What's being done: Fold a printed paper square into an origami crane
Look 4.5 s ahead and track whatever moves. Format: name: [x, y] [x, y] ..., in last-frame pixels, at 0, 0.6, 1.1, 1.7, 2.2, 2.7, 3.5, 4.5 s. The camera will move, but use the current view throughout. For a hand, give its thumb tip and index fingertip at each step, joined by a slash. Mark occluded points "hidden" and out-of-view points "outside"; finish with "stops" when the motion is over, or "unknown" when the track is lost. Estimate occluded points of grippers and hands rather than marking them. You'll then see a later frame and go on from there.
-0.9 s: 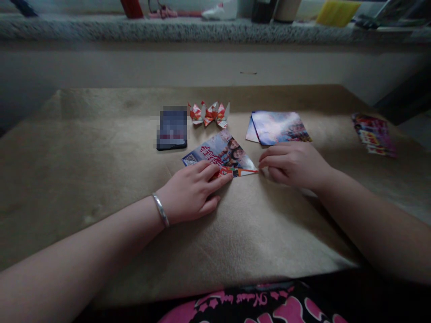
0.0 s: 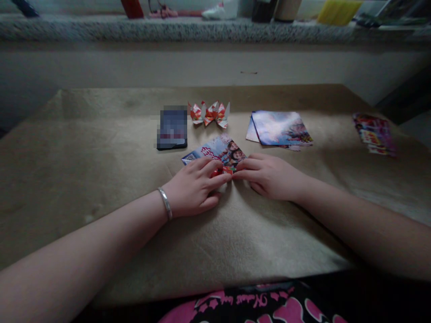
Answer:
colorful printed origami paper square: [222, 157] [221, 157] [223, 157] [225, 159] [226, 162] [228, 159] [227, 161] [239, 175]
left hand: [219, 194]/[230, 178] [215, 189]/[228, 178] [209, 189]/[226, 179] [202, 186]/[214, 187] [197, 187]/[202, 194] [216, 189]/[230, 183] [209, 186]/[214, 180] [212, 182]/[218, 173]
right hand: [247, 179]/[232, 179] [249, 179]/[233, 180] [252, 179]/[235, 180] [257, 178]/[239, 180] [258, 180]/[240, 182] [253, 185]/[236, 181] [270, 172]/[264, 179] [266, 167]/[256, 167]

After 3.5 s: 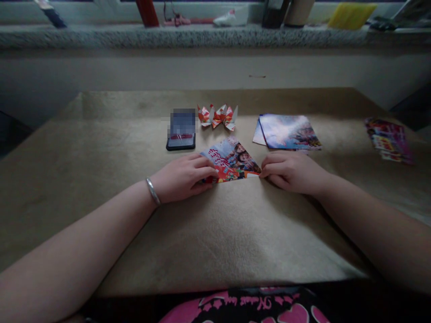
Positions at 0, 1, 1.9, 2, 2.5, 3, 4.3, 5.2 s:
colorful printed origami paper square: [229, 161] [239, 175] [246, 163] [246, 162] [248, 161] [250, 159] [247, 161] [244, 157]
left hand: [211, 184]/[216, 179] [213, 180]/[220, 172] [218, 181]/[225, 175] [219, 180]/[224, 177] [218, 181]/[227, 176] [218, 186]/[233, 173] [218, 186]/[231, 175] [215, 187]/[230, 177]
right hand: [270, 173]/[264, 181] [266, 169]/[256, 169] [255, 184]/[256, 183] [255, 180]/[256, 181] [255, 170]/[256, 173] [256, 162]/[257, 166] [254, 162]/[257, 163] [235, 170]/[238, 169]

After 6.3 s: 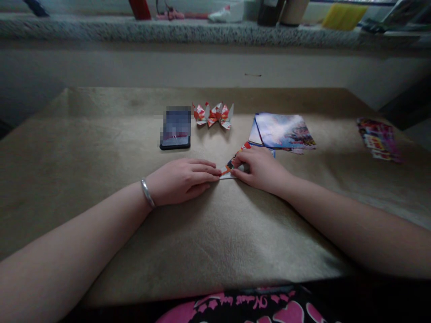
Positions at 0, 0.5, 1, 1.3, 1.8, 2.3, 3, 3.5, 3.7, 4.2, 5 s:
left hand: [211, 184]/[223, 182] [208, 185]/[217, 186] [207, 181]/[220, 177] [212, 185]/[224, 179] [213, 186]/[223, 180] [215, 187]/[228, 176] [214, 186]/[223, 180] [207, 181]/[216, 184] [203, 182]/[213, 185] [208, 182]/[219, 181] [206, 185]/[217, 183]
right hand: [231, 171]/[236, 170] [232, 172]/[236, 170] [231, 173]/[236, 170] [231, 171]/[235, 170] [231, 172]/[232, 170] [231, 176]/[228, 177] [230, 177]/[224, 180] [232, 178]/[227, 181] [232, 178]/[228, 181] [231, 180]/[224, 180] [229, 188]/[216, 184]

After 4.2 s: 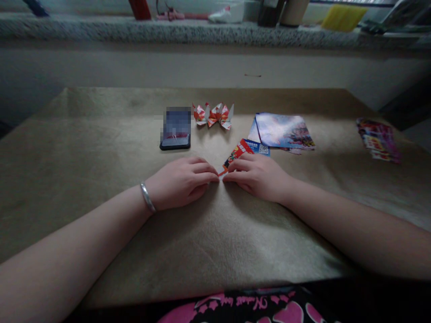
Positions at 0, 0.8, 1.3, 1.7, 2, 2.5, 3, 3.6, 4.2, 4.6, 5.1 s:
colorful printed origami paper square: [239, 155] [237, 158] [234, 157] [234, 157] [234, 159] [232, 161] [232, 160] [231, 162] stops
left hand: [208, 183]/[219, 182] [205, 186]/[216, 184] [210, 184]/[213, 186] [212, 186]/[221, 183] [209, 185]/[221, 184] [210, 187]/[219, 185] [210, 185]/[221, 182] [209, 183]/[220, 180] [204, 181]/[216, 181] [201, 181]/[209, 182] [194, 180]/[200, 184]
right hand: [231, 181]/[224, 181] [229, 189]/[216, 185] [234, 184]/[218, 182] [240, 182]/[226, 181] [239, 182]/[227, 182] [247, 178]/[236, 180] [248, 175]/[238, 179] [249, 176]/[238, 180] [261, 173]/[251, 181] [266, 174]/[254, 183] [268, 174]/[258, 184]

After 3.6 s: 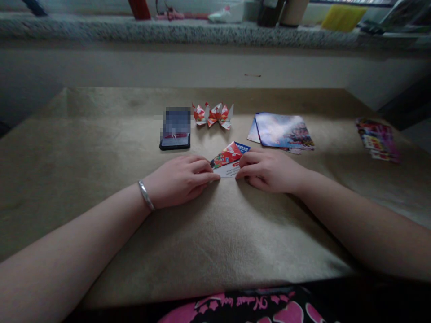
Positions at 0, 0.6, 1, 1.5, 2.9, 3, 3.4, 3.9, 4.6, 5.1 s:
colorful printed origami paper square: [230, 161] [233, 162] [233, 162] [233, 163] [228, 156] [227, 156] [227, 159] [229, 160] [224, 171] [224, 170]
left hand: [209, 183]/[220, 179] [204, 181]/[215, 180] [201, 180]/[209, 182] [194, 180]/[200, 183] [212, 178]/[223, 166] [211, 179]/[222, 162] [208, 179]/[221, 164] [211, 180]/[222, 170] [213, 184]/[219, 171] [213, 184]/[215, 145]
right hand: [249, 175]/[238, 180] [260, 173]/[250, 180] [266, 173]/[254, 182] [268, 174]/[258, 184] [248, 164]/[237, 149] [247, 164]/[237, 148] [252, 163]/[241, 151] [262, 148]/[244, 157] [241, 179]/[231, 172] [240, 185]/[228, 169]

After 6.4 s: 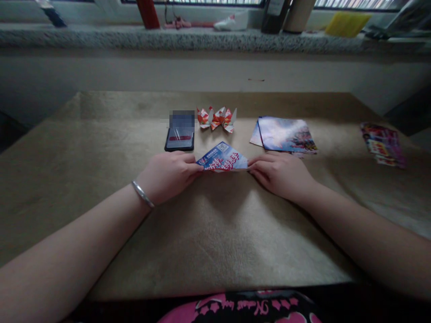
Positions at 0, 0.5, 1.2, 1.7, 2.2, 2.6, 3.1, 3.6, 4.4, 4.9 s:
colorful printed origami paper square: [223, 161] [228, 161] [230, 163] [231, 162] [229, 167] [227, 171] [227, 167] [227, 165] [224, 162] [224, 160]
left hand: [199, 171]/[198, 173] [212, 169]/[203, 166] [207, 174]/[204, 165] [206, 166]/[209, 163] [214, 180]/[219, 174] [214, 186]/[225, 178] [218, 189]/[217, 187] [214, 187]/[214, 190] [219, 175]/[209, 188] [216, 172]/[205, 177]
right hand: [252, 171]/[251, 172] [247, 170]/[257, 170] [260, 172]/[252, 165] [258, 173]/[261, 175] [251, 182]/[251, 180] [250, 185]/[244, 183] [249, 184]/[245, 183] [251, 184]/[250, 187] [245, 185]/[242, 187] [248, 181]/[239, 181]

